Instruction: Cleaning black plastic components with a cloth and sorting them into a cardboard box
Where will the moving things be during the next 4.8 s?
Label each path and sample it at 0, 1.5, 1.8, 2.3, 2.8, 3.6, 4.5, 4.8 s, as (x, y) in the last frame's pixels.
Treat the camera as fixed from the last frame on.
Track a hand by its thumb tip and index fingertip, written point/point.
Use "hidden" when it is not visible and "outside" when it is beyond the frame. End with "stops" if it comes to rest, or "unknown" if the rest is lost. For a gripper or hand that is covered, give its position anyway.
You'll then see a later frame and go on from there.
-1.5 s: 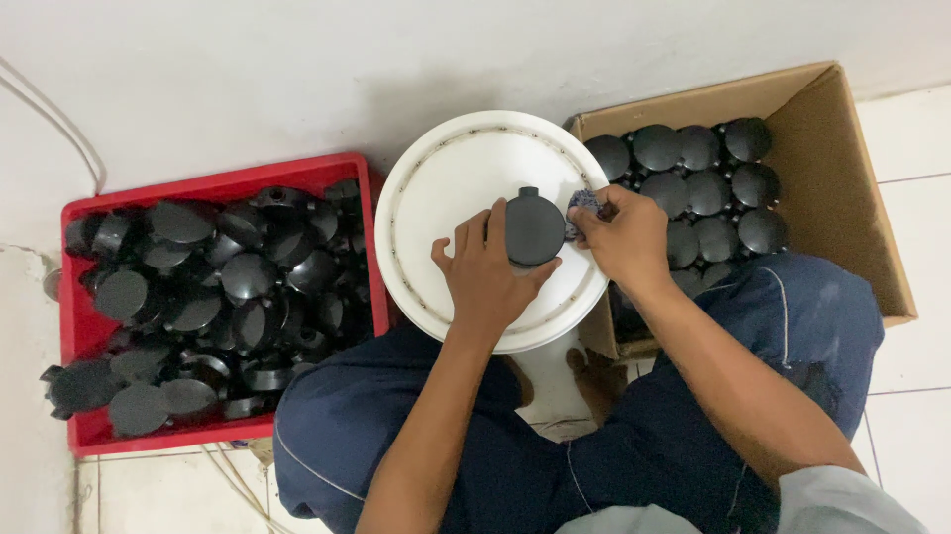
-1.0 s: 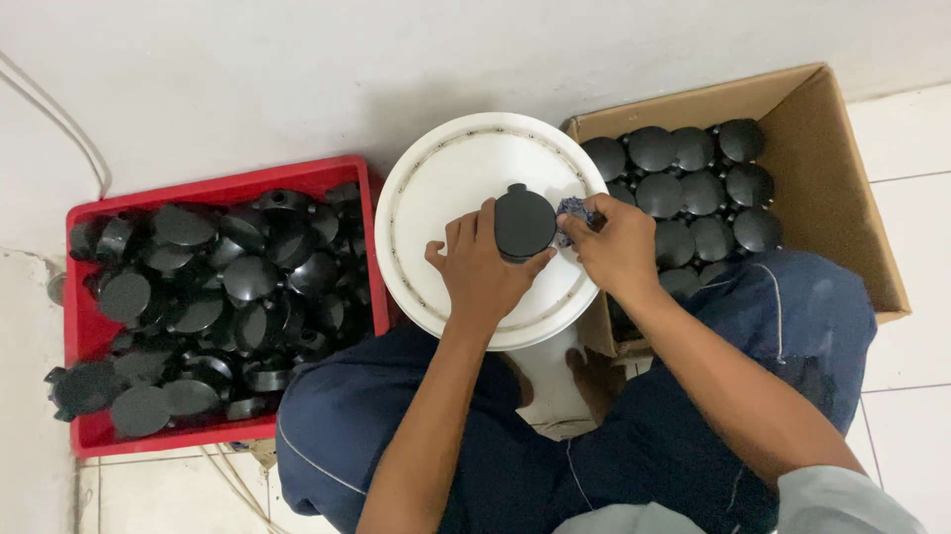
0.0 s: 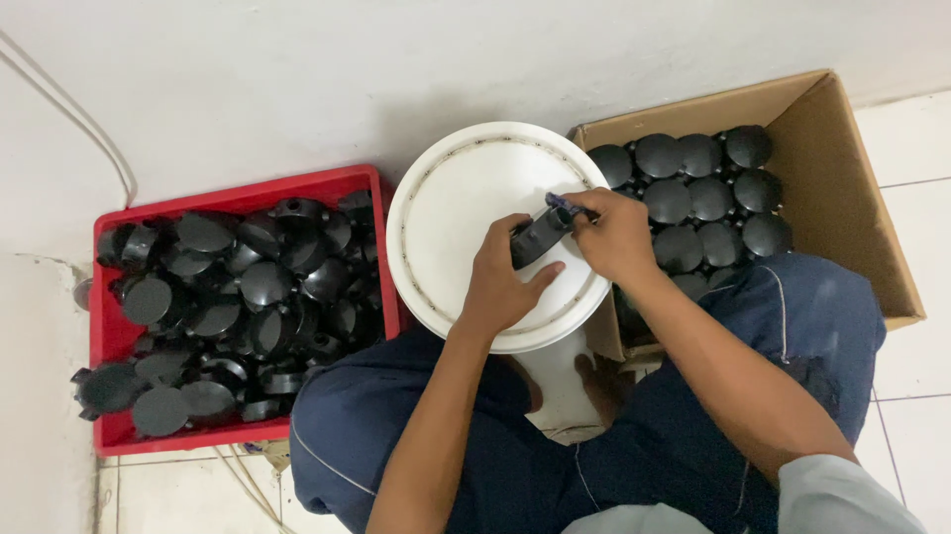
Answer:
small blue patterned cloth: (565, 206) (547, 214) (560, 205) (572, 204) (577, 233) (560, 230) (567, 242) (591, 232)
left hand: (560, 264)/(526, 219) (549, 248)/(529, 213) (539, 251)/(523, 220) (549, 251)/(530, 220) (535, 250)/(529, 215) (540, 244)/(526, 211) (553, 251)/(538, 224) (541, 252)/(537, 214)
right hand: (577, 214)/(562, 195) (572, 216)/(547, 208) (581, 215)/(562, 201) (590, 212)/(571, 197) (596, 230)/(573, 222) (580, 234)/(557, 215) (575, 247)/(564, 242) (595, 238)/(591, 222)

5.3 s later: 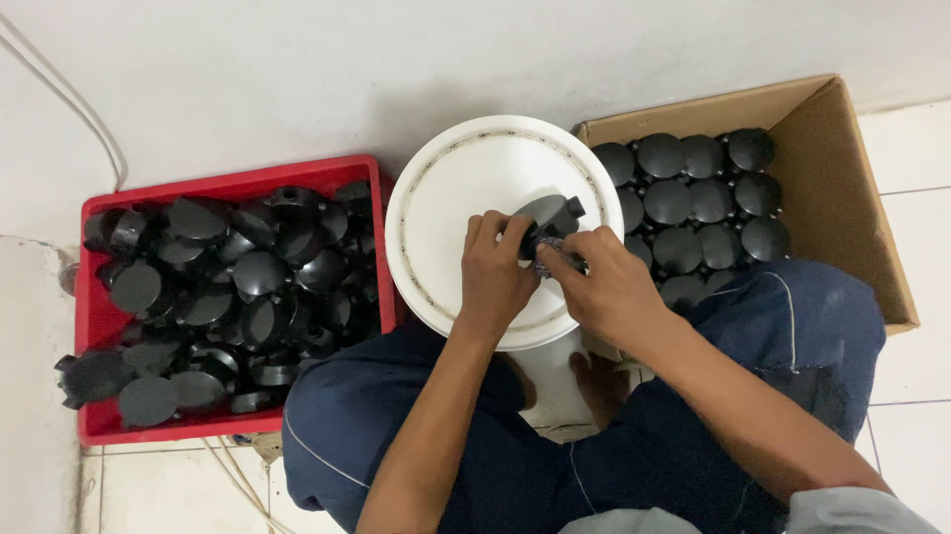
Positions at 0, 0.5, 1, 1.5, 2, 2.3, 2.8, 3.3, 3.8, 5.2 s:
black round plastic junction box: (547, 224) (536, 231) (544, 237) (541, 235) (545, 237) (544, 234) (513, 225) (658, 196) (777, 239) (722, 151)
small blue patterned cloth: (550, 252) (584, 224) (597, 200) (563, 232) (569, 231) (533, 237) (570, 233) (574, 236) stops
left hand: (534, 252)/(529, 229) (530, 262)/(530, 228) (553, 284)/(521, 210) (550, 286)/(500, 196) (546, 283)/(511, 208) (545, 279)/(488, 196) (522, 272)/(469, 195) (637, 213)/(642, 185) (749, 238)/(749, 246) (744, 183)/(734, 173)
right hand: (566, 258)/(543, 251) (590, 230)/(578, 218) (588, 202)/(592, 189) (564, 253)/(548, 246) (577, 254)/(558, 246) (536, 273)/(527, 266) (582, 249)/(565, 237) (686, 242)/(694, 149) (808, 242)/(799, 216) (730, 158)/(739, 133)

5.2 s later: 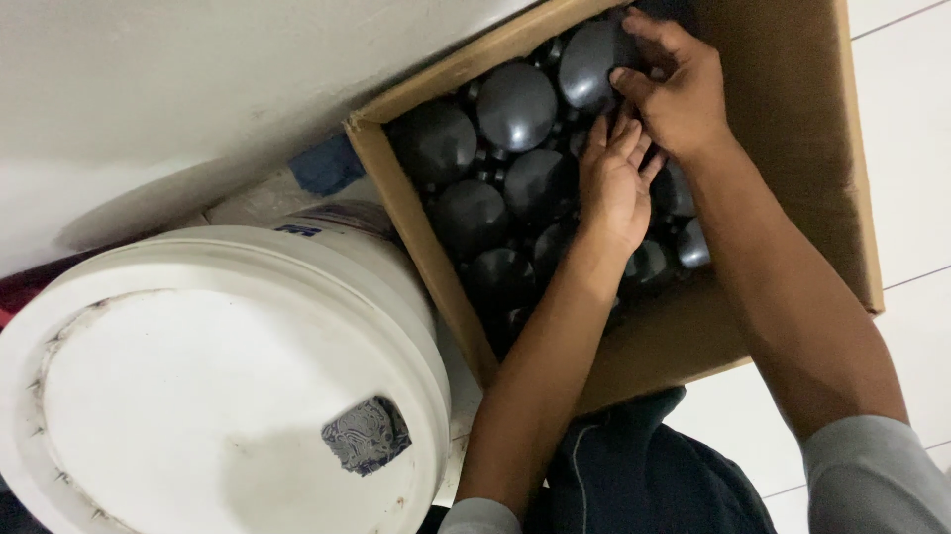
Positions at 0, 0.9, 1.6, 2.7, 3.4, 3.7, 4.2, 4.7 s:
black round plastic junction box: (599, 65) (660, 39) hidden hidden hidden hidden (513, 196) (513, 196)
small blue patterned cloth: (366, 435) (366, 435) (366, 435) (366, 435) (366, 435) (366, 435) (366, 435) (326, 430)
black round plastic junction box: hidden hidden hidden hidden (110, 451) outside outside outside
left hand: (638, 127)/(624, 97) (627, 124)/(584, 92) outside (25, 477)/(40, 474) (74, 486)/(91, 469) outside outside outside/(82, 529)
right hand: (614, 76)/(623, 25) (678, 88)/(708, 22) outside (83, 467)/(111, 419) (114, 422)/(115, 413) outside outside (333, 499)/(300, 485)

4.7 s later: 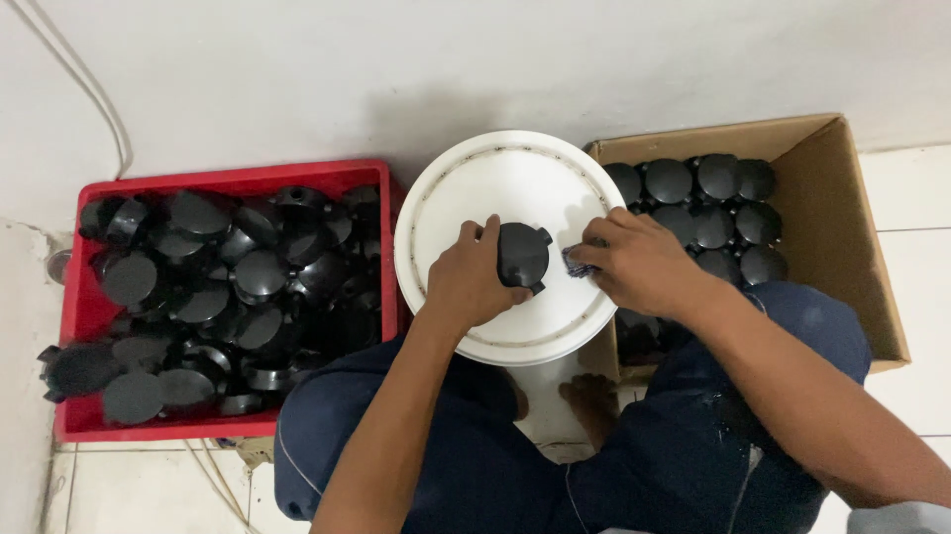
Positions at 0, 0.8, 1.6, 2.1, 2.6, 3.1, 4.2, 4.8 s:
small blue patterned cloth: (578, 261) (571, 225) (559, 248) (552, 267) (536, 286) (527, 275) (512, 250) (515, 255)
left hand: (526, 295)/(495, 221) (533, 302)/(501, 214) (535, 309)/(487, 211) (535, 308)/(478, 212) (531, 314)/(471, 214) (525, 304)/(474, 214) (533, 312)/(477, 213) (534, 309)/(478, 213)
right hand: (593, 275)/(580, 260) (569, 229)/(566, 214) (573, 267)/(550, 254) (564, 288)/(544, 281) (550, 313)/(531, 305) (536, 305)/(516, 297) (526, 277)/(506, 269) (525, 286)/(508, 277)

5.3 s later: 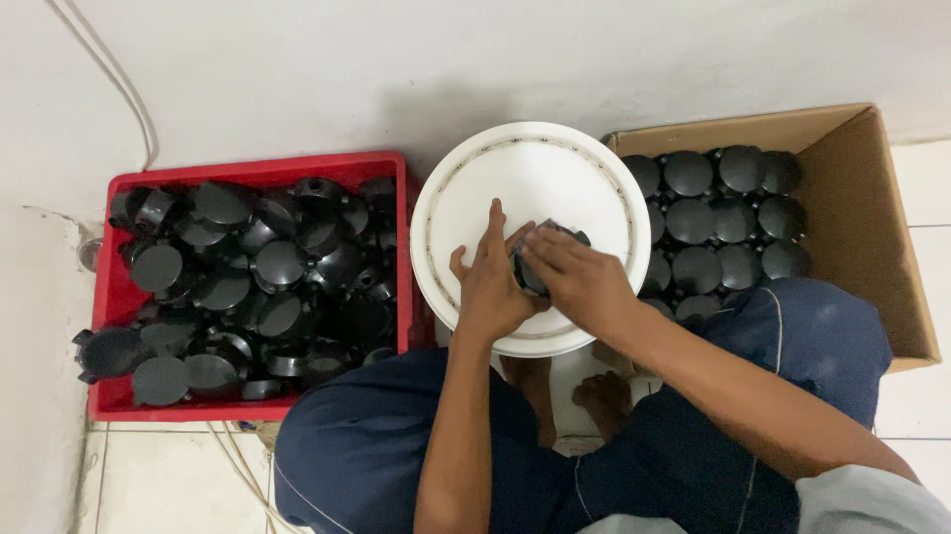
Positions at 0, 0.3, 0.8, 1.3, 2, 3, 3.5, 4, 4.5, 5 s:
small blue patterned cloth: (541, 233) (575, 250) (596, 227) (603, 222) (567, 247) (576, 243) (602, 230) (593, 220) (611, 234) (601, 251)
black round plastic junction box: (550, 258) (553, 258) (551, 264) (554, 248) (567, 252) (567, 257) (573, 245) (569, 247) (553, 253) (572, 255)
left hand: (545, 304)/(496, 207) (571, 312)/(527, 230) (560, 279)/(504, 236) (554, 271)/(537, 229) (563, 278)/(551, 233) (570, 280)/(544, 239) (564, 271)/(543, 218) (570, 271)/(557, 221) (567, 270)/(541, 224) (579, 279)/(568, 237)
right hand: (546, 260)/(525, 254) (592, 274)/(568, 260) (617, 238)/(598, 217) (624, 232)/(609, 209) (573, 282)/(551, 277) (577, 281)/(558, 269) (622, 239)/(601, 219) (615, 236)/(593, 219) (633, 234)/(613, 213) (592, 248)/(604, 240)

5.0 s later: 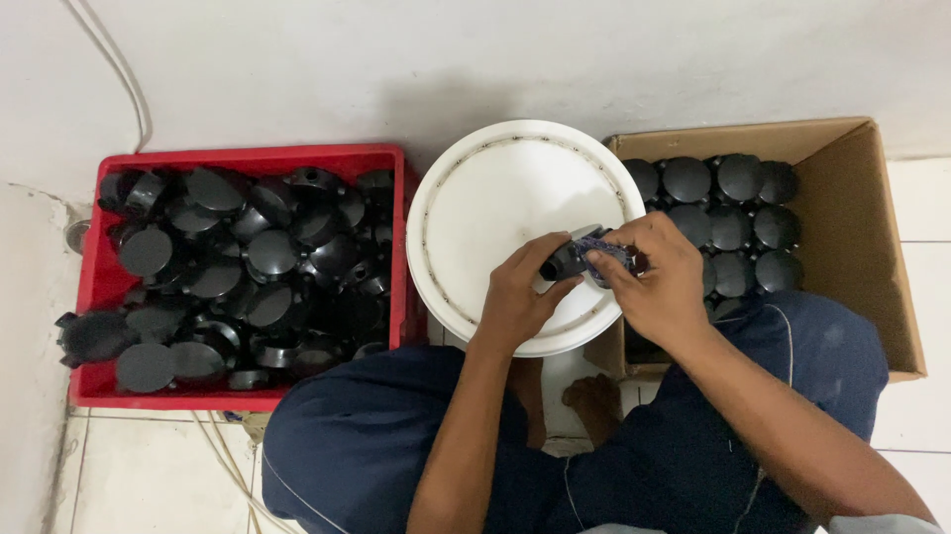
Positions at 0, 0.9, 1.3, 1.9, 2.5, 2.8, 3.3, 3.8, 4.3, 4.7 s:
small blue patterned cloth: (602, 252) (599, 217) (592, 235) (620, 219) (580, 262) (587, 254) (643, 208) (621, 250) (627, 261) (619, 254)
right hand: (593, 249)/(606, 241) (589, 213)/(610, 215) (574, 226)/(596, 231) (616, 210)/(631, 212) (577, 257)/(597, 258) (573, 245)/(597, 248) (642, 202)/(658, 202) (633, 254)/(617, 244) (627, 278)/(620, 275) (627, 258)/(617, 262)

